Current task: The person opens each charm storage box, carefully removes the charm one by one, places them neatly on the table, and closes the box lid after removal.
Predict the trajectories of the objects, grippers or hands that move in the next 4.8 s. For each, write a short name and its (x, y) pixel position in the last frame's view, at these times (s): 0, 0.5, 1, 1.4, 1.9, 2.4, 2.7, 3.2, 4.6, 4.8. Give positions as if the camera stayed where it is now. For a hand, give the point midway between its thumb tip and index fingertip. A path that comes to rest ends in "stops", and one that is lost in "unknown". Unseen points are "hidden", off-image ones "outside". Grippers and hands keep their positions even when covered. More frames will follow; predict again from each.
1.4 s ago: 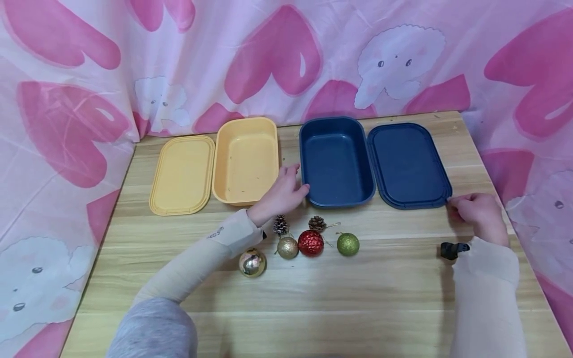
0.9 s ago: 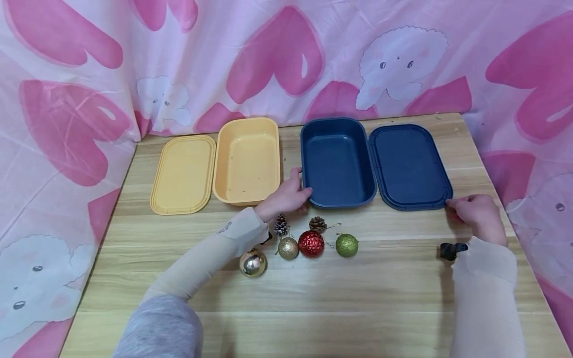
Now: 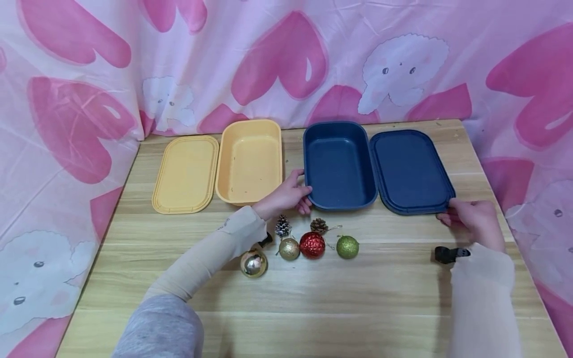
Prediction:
dark blue box lid: (413, 171) (420, 171) (423, 166) (420, 153) (403, 143) (367, 152) (359, 158) (344, 161) (341, 165) (341, 166)
right hand: (453, 205) (455, 195) (452, 193) (445, 187) (429, 182) (388, 182) (360, 186) (333, 198) (381, 181) (381, 183)

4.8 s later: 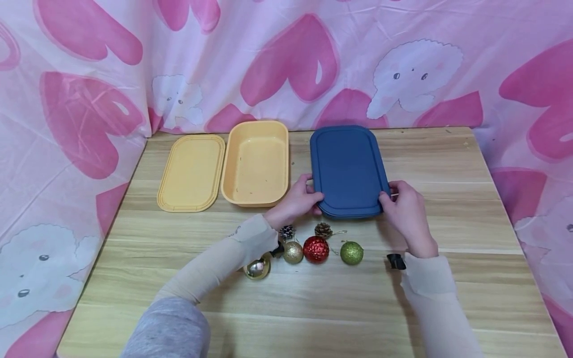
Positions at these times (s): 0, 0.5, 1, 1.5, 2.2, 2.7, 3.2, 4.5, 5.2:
yellow box lid: (192, 173) (192, 173) (192, 173) (192, 173) (192, 173) (189, 175) (185, 179) (199, 140) (221, 153)
left hand: (322, 186) (319, 180) (318, 179) (275, 177) (157, 208) (162, 209) (156, 205) (186, 169) (229, 173)
right hand: (389, 189) (388, 185) (386, 184) (384, 183) (354, 177) (286, 194) (284, 195) (286, 187) (286, 175)

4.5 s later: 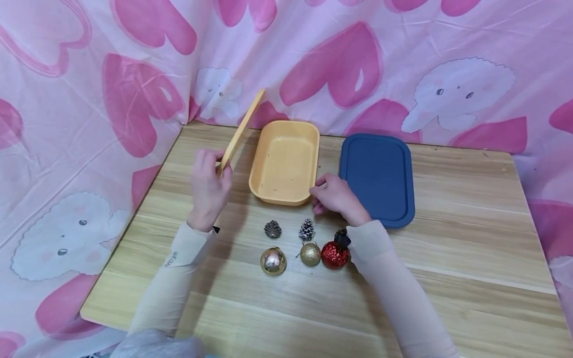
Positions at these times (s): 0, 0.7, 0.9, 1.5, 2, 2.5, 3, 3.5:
yellow box lid: (241, 132) (259, 146) (267, 149) (281, 154) (285, 158) stops
left hand: (223, 159) (263, 167) (273, 172) (294, 180) (256, 163) (254, 171) stops
right hand: (313, 189) (316, 177) (311, 175) (305, 175) (311, 176) (314, 178) (315, 174) (316, 173)

